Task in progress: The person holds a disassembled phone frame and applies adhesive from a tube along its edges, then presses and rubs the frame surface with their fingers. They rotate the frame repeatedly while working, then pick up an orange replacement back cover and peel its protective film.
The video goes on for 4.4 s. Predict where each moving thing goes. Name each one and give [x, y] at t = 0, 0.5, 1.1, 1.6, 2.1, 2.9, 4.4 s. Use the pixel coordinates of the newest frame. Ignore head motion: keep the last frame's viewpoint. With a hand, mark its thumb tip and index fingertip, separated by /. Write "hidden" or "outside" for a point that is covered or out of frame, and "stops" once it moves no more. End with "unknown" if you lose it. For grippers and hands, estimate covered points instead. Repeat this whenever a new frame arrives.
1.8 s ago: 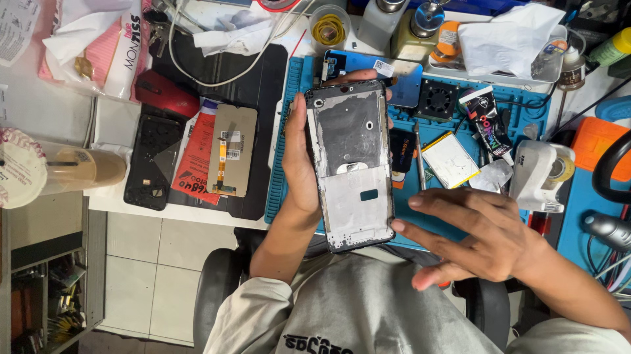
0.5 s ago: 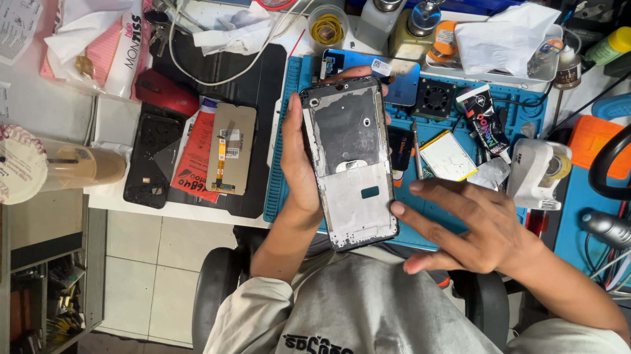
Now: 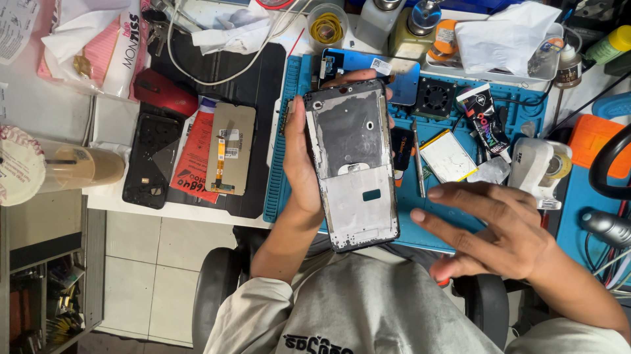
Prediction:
disassembled phone frame: [352, 164] [352, 169] [282, 140] [262, 144] [314, 197] [420, 247] [486, 260]
left hand: [293, 93]/[368, 82] [297, 98]/[369, 91] [218, 93]/[282, 67] [197, 100]/[261, 73] [264, 132]/[346, 119] [378, 177]/[448, 170] [472, 229]/[495, 184]
right hand: [426, 278]/[421, 212] [426, 240]/[431, 191] [369, 167]/[363, 128] [309, 152]/[299, 98] [354, 201]/[367, 120] [476, 261]/[487, 171] [463, 282]/[487, 217]

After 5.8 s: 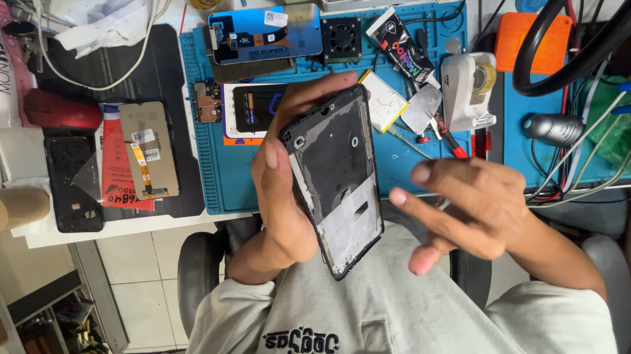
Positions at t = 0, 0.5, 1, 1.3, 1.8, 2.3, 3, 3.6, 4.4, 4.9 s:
disassembled phone frame: [334, 182] [309, 168] [294, 156] [291, 152] [287, 149] [272, 154] [280, 188] [286, 192] [281, 179] [277, 159]
left hand: [267, 144]/[335, 93] [223, 133]/[299, 91] [192, 126]/[274, 79] [186, 128]/[269, 78] [175, 138]/[261, 74] [130, 202]/[229, 89] [163, 275]/[184, 140] [176, 285]/[185, 145] [174, 259]/[195, 114] [163, 238]/[208, 90]
right hand: [402, 267]/[397, 190] [395, 284]/[388, 208] [379, 265]/[374, 197] [430, 284]/[394, 197] [415, 267]/[388, 191] [414, 262]/[401, 187] [370, 239]/[378, 173] [381, 249]/[434, 189] [376, 245]/[423, 173] [388, 261]/[434, 192]

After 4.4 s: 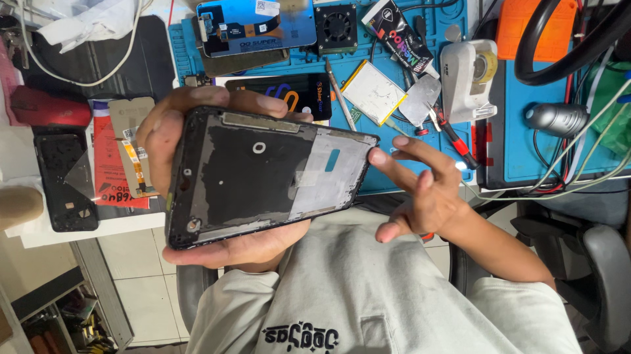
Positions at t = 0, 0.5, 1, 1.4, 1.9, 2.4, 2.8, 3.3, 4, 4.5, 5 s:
disassembled phone frame: [271, 177] [266, 156] [265, 153] [267, 157] [264, 150] [258, 144] [306, 152] [331, 190] [341, 174] [344, 183] [346, 189]
left hand: [161, 262]/[178, 110] [147, 241]/[191, 84] [141, 238]/[189, 82] [144, 236]/[193, 87] [146, 218]/[169, 86] [148, 216]/[136, 101] [191, 232]/[192, 121] [334, 148]/[369, 185] [299, 131]/[364, 141] [311, 147]/[368, 157] [312, 152]/[368, 162]
right hand: [373, 241]/[420, 168] [386, 257]/[431, 188] [374, 274]/[402, 204] [371, 251]/[401, 192] [382, 226]/[425, 156] [379, 254]/[466, 190] [351, 169]/[487, 78] [382, 170]/[432, 144] [406, 186]/[552, 137] [390, 197]/[488, 153] [388, 214]/[484, 169]

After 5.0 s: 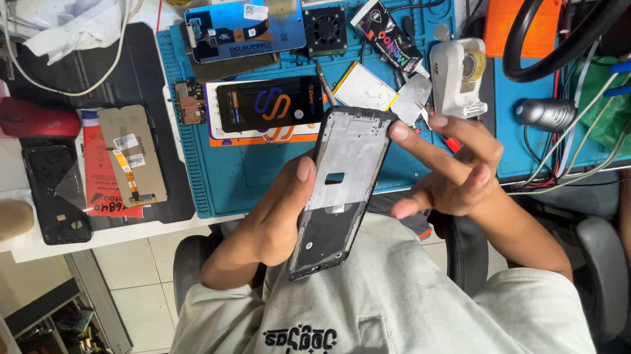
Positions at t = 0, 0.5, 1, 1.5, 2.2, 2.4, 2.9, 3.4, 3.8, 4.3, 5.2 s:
disassembled phone frame: [340, 192] [342, 189] [338, 182] [341, 176] [346, 174] [349, 178] [357, 204] [351, 201] [350, 197] [345, 173] [338, 147]
left hand: [304, 156]/[362, 163] [305, 166]/[355, 140] [295, 160]/[353, 140] [296, 173]/[334, 137] [325, 189]/[314, 155] [313, 172]/[344, 126] [317, 214]/[332, 169] [309, 188]/[353, 148] [330, 202]/[333, 157] [314, 180]/[339, 142] [283, 109]/[360, 113]
right hand: [384, 215]/[476, 168] [410, 237]/[508, 178] [389, 252]/[459, 216] [386, 254]/[444, 207] [388, 270]/[440, 222] [414, 289]/[465, 251] [412, 255]/[480, 231] [410, 257]/[467, 232] [416, 231]/[486, 177] [404, 269]/[449, 234] [394, 233]/[439, 178]

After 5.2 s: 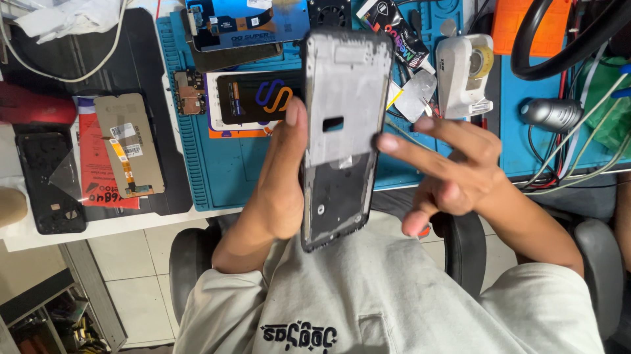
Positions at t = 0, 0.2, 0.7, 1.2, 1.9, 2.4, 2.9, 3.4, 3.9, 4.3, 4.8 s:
disassembled phone frame: [342, 141] [336, 126] [333, 120] [343, 126] [318, 113] [284, 116] [271, 125] [266, 124] [310, 115] [324, 114] [332, 111]
left hand: [286, 99]/[365, 106] [280, 82]/[354, 75] [278, 81]/[351, 88] [288, 89]/[362, 101] [255, 77]/[336, 74] [206, 129]/[282, 60] [193, 170]/[252, 58] [184, 169]/[252, 55] [228, 87]/[328, 69] [254, 74]/[342, 71] [265, 62]/[342, 59]
right hand: [396, 230]/[446, 175] [387, 233]/[425, 173] [398, 270]/[429, 223] [399, 230]/[443, 163] [421, 273]/[458, 204] [420, 271]/[466, 211] [399, 268]/[438, 216] [398, 271]/[428, 228] [415, 266]/[442, 229] [414, 277]/[434, 233] [415, 281]/[439, 232]

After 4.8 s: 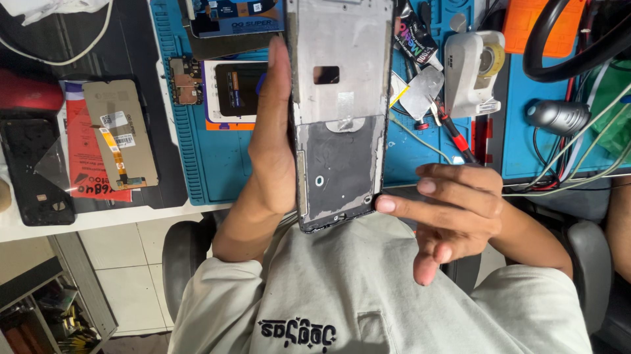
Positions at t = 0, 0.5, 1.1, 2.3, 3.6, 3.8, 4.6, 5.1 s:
disassembled phone frame: [340, 108] [358, 112] [371, 121] [371, 159] [368, 180] [362, 183] [356, 155] [365, 150]
left hand: [270, 53]/[352, 53] [292, 60]/[377, 64] [329, 81]/[402, 82] [325, 105]/[403, 109] [330, 143]/[384, 152] [325, 146]/[369, 148] [334, 64]/[416, 93] [360, 44]/[431, 122]
right hand: [418, 286]/[451, 242] [420, 288]/[445, 244] [442, 229]/[492, 156] [477, 216]/[556, 126] [510, 66]/[555, 27] [524, 68]/[553, 56] [525, 87]/[564, 79] [555, 86]/[552, 85]

